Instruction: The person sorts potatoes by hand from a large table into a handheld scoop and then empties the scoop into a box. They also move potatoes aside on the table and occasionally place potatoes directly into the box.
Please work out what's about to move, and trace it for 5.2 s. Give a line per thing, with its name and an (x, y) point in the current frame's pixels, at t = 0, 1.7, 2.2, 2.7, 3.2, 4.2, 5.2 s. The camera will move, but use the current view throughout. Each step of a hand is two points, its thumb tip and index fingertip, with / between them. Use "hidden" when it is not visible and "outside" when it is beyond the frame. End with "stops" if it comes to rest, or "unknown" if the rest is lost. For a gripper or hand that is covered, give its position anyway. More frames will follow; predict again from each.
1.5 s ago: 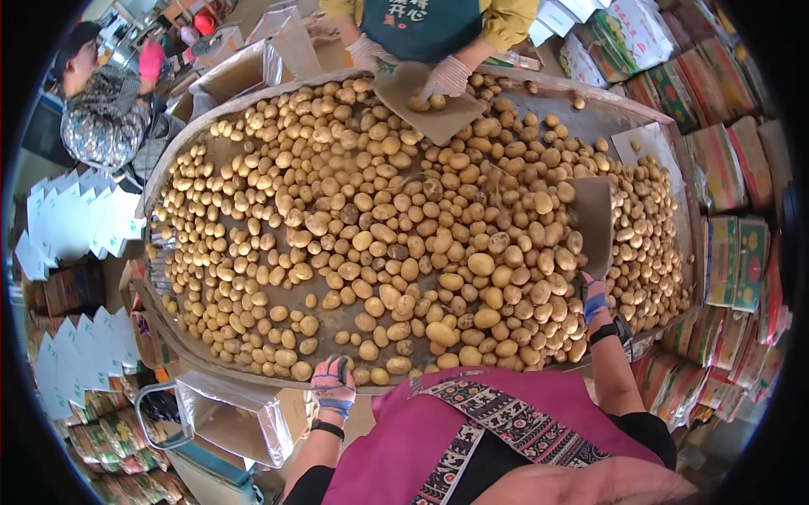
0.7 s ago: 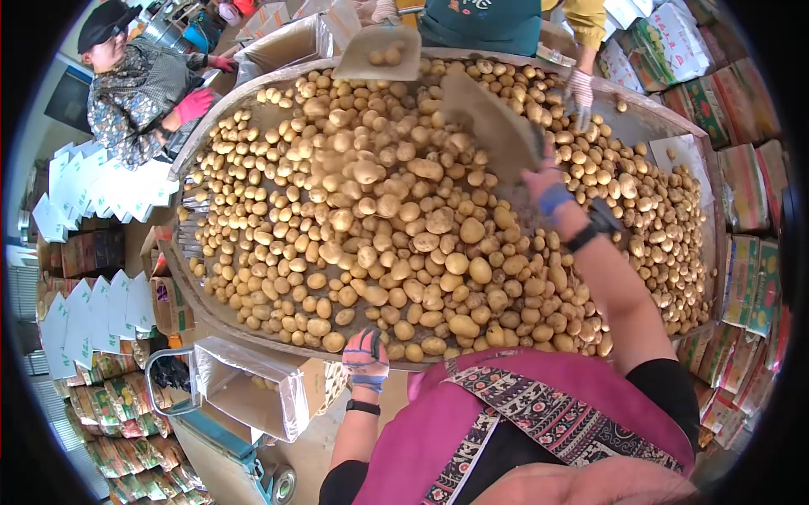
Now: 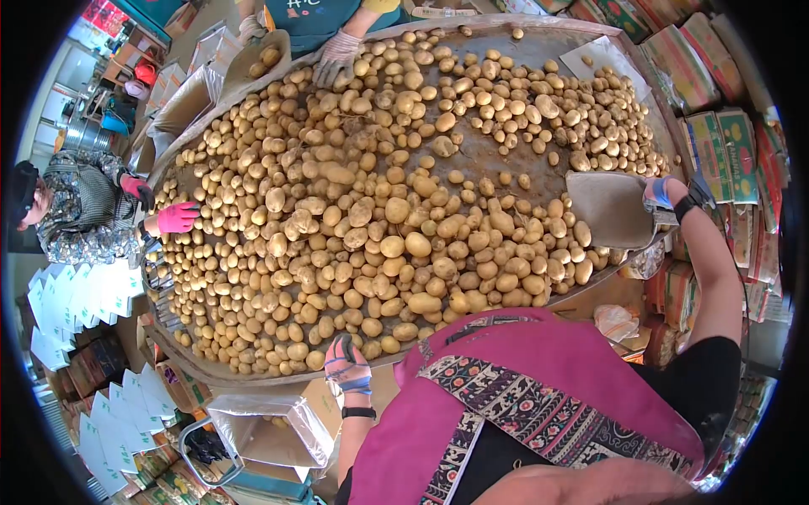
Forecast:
metal scoop: (611, 210) (487, 186) (549, 215) (355, 170) (273, 190) (544, 230) (465, 250)
left hand: (354, 347)/(346, 337) (351, 350)/(340, 342) (351, 350)/(339, 341) (348, 351)/(337, 343) (349, 352)/(336, 345) (356, 351)/(346, 343) (291, 340)/(285, 317)
right hand: (647, 200)/(643, 185) (564, 163)/(549, 164) (582, 210)/(578, 216) (387, 167)/(382, 157) (275, 176)/(273, 176) (553, 274)/(579, 257) (499, 318)/(494, 300)

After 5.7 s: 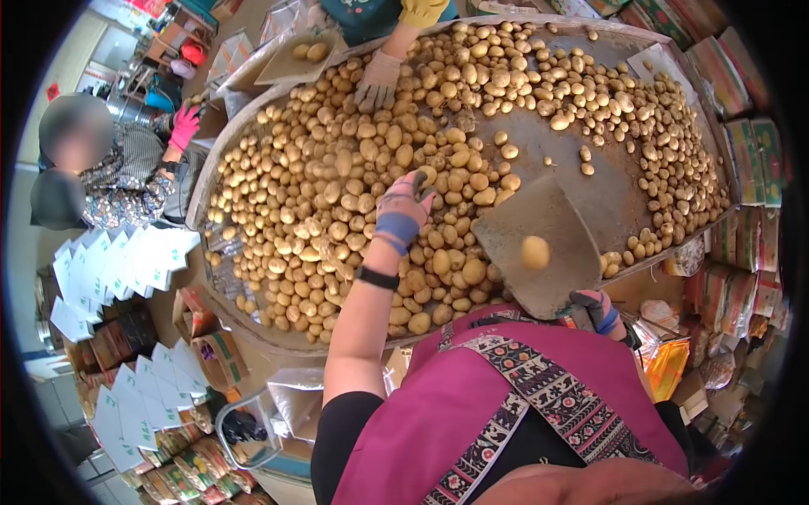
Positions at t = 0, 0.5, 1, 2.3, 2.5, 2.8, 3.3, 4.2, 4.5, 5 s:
metal scoop: (538, 246) (561, 239) (572, 244) (604, 245) (609, 240) (593, 243) (571, 236) (517, 222) (463, 241) (486, 206)
oval yellow potato: (535, 252) (572, 250) (584, 262) (622, 256) (624, 255) (608, 256) (586, 236) (524, 217) (469, 237) (488, 201)
round yellow potato: (427, 175) (527, 224) (562, 265) (600, 262) (600, 267) (584, 268) (572, 263) (524, 249) (472, 265) (491, 233)
blemished potato: hidden hidden (472, 239) (611, 282) (616, 281) (603, 279) (597, 265) (546, 232) (492, 247) (515, 203)
large yellow potato: hidden hidden hidden (586, 228) (612, 234) (590, 243) (557, 235) (504, 230) (450, 252) (466, 210)
oval yellow potato: hidden hidden hidden hidden hidden (521, 218) (580, 287) (547, 261) (496, 273) (521, 241)
yellow potato: hidden hidden hidden hidden hidden hidden hidden hidden (370, 300) (520, 221)
left hand: (430, 191)/(420, 173) (488, 193)/(483, 178) (474, 235)/(470, 224) (549, 275)/(556, 255) (536, 284)/(543, 262) (517, 204)/(533, 213) (485, 217)/(470, 186) (383, 315)/(361, 292) (377, 307)/(361, 279) (310, 285)/(294, 279)
right hand: (574, 308)/(569, 296) (588, 296)/(583, 286) (597, 299)/(590, 294) (626, 298)/(618, 297) (627, 302)/(620, 297) (610, 297)/(605, 293) (598, 295)/(591, 290) (571, 272)/(563, 271) (523, 276)/(513, 278) (538, 263)/(532, 261)

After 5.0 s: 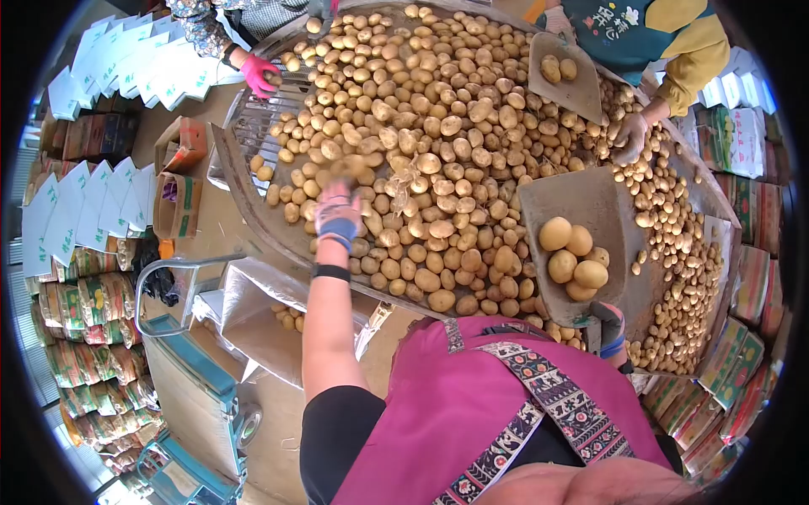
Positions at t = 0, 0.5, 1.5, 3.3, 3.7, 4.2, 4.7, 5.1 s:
metal scoop: (573, 242) (574, 240) (542, 254) (322, 299) (338, 288) (560, 306) (595, 420) (580, 433)
oval yellow potato: (578, 240) (579, 236) (544, 252) hidden hidden hidden hidden hidden
round yellow potato: (561, 266) (562, 261) (531, 277) hidden hidden hidden hidden hidden
blemished potato: (597, 258) (600, 255) (571, 267) hidden hidden hidden hidden hidden
large yellow potato: (555, 234) (557, 228) (516, 250) hidden hidden hidden hidden hidden
oval yellow potato: (580, 289) (581, 282) (557, 294) hidden hidden hidden hidden hidden
yellow potato: (590, 274) (590, 266) (557, 278) hidden hidden hidden hidden hidden
yellow potato: hidden hidden (410, 219) (402, 375) (397, 378) (478, 424) (538, 450) (507, 480)
left hand: (358, 195)/(343, 177) (327, 200)/(307, 183) (416, 226)/(409, 200) (406, 367)/(415, 356) (395, 375)/(405, 359) (515, 366)/(526, 345) (558, 432)/(555, 437) (548, 435)/(540, 442)
right hand: (582, 316)/(578, 311) (598, 298)/(590, 294) (584, 319)/(576, 311) (354, 303)/(344, 269) (400, 324)/(388, 295) (550, 365)/(530, 348) (543, 455)/(546, 435) (513, 484)/(512, 481)

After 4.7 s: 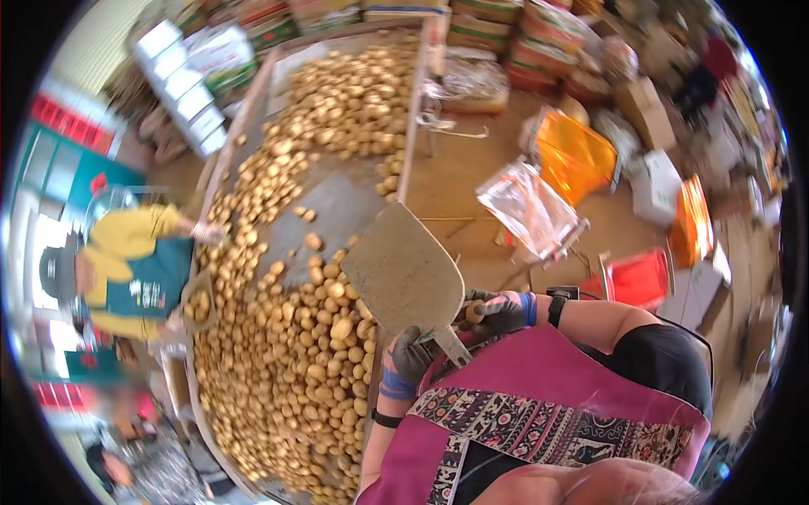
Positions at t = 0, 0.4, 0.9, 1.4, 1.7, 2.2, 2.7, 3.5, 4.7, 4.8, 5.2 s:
metal scoop: (402, 271) (436, 257) (404, 265) (327, 300) (314, 308) (290, 312) (283, 337) (283, 325) (299, 329) stops
yellow potato: (475, 311) (578, 272) (590, 237) hidden hidden hidden hidden hidden hidden hidden hidden
oval yellow potato: hidden hidden hidden hidden hidden hidden hidden (271, 455) (295, 396) (287, 384) (293, 382)
left hand: (412, 331)/(432, 320) (445, 313)/(461, 316) (408, 322)/(424, 322) (357, 353)/(358, 346) (346, 376)/(334, 355) (322, 442)/(301, 438) (280, 445)/(268, 447) (266, 456)/(267, 451) (255, 386)/(241, 383) (265, 400)/(250, 396) (288, 422)/(275, 419)
right hand: (478, 306)/(457, 303) (585, 258)/(580, 262) (589, 244)/(592, 224) (523, 241)/(509, 237) (352, 330)/(358, 339) (320, 338)/(319, 344) (306, 351)/(312, 353) (307, 339)/(311, 339) (287, 388)/(289, 384) (281, 380)/(283, 375) (287, 386)/(292, 371)

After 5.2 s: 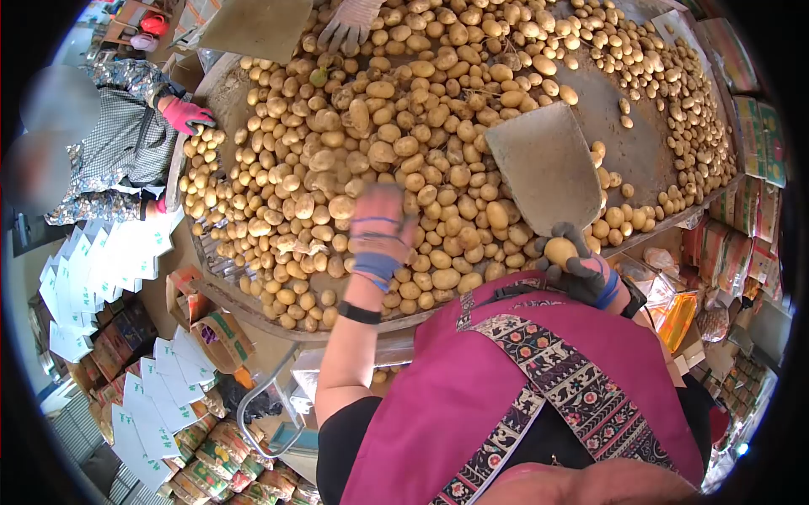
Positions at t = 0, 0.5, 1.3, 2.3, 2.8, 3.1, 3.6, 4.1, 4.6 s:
oval yellow potato: (561, 252) (571, 256) (597, 305) (619, 317) (649, 348) (632, 339) (637, 332) hidden hidden
yellow potato: hidden hidden (588, 278) (619, 286) (650, 323) (643, 315) hidden hidden hidden
oval yellow potato: hidden hidden hidden hidden (513, 266) (544, 299) (537, 285) (519, 266) (493, 276)
left hand: (399, 217)/(380, 193) (445, 294)/(442, 263) (469, 289)/(483, 270) (510, 268)/(526, 234) (511, 278)/(520, 246) (544, 301)/(553, 277) (543, 291)/(546, 280) (533, 274)/(532, 261) (490, 270)/(503, 248)
right hand: (573, 262)/(556, 229) (595, 242)/(569, 240) (608, 273)/(581, 269) (641, 294)/(620, 266) (663, 341)/(662, 297) (654, 321)/(642, 300) (652, 331)/(645, 320) (666, 281)/(657, 268) (580, 225)/(569, 218)

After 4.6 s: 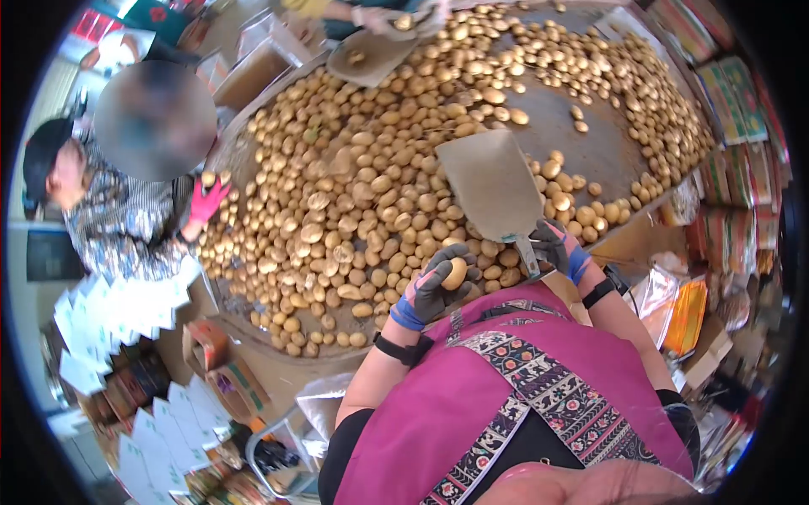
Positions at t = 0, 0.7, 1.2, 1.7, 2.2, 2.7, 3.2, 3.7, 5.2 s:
metal scoop: (490, 184) (455, 225) (449, 214) (451, 221) (464, 217) (473, 213) (494, 211) (528, 195) (572, 201)
oval yellow potato: (453, 273) (448, 228) (460, 196) (484, 241) (517, 244) (496, 245) hidden hidden hidden
round yellow potato: hidden hidden (334, 215) (456, 234) (494, 246) (490, 216) (515, 230) (541, 225) (577, 231)
large yellow potato: hidden hidden hidden (312, 206) (465, 233) (469, 230) (488, 220) (530, 204) (598, 208)
left hand: (446, 265)/(461, 248) (354, 219)/(351, 199) (323, 220)/(322, 206) (323, 202)/(315, 193) (347, 254)/(321, 234) (446, 269)/(439, 236) (471, 305)/(467, 249) (362, 262)/(343, 251) (445, 262)/(438, 241)
right hand: (540, 223)/(533, 222) (512, 252)/(503, 241) (507, 244)/(500, 240) (510, 246)/(501, 236) (524, 259)/(517, 253) (527, 258)/(526, 262) (548, 266)/(541, 264) (564, 257)/(568, 242) (603, 257)/(598, 257)

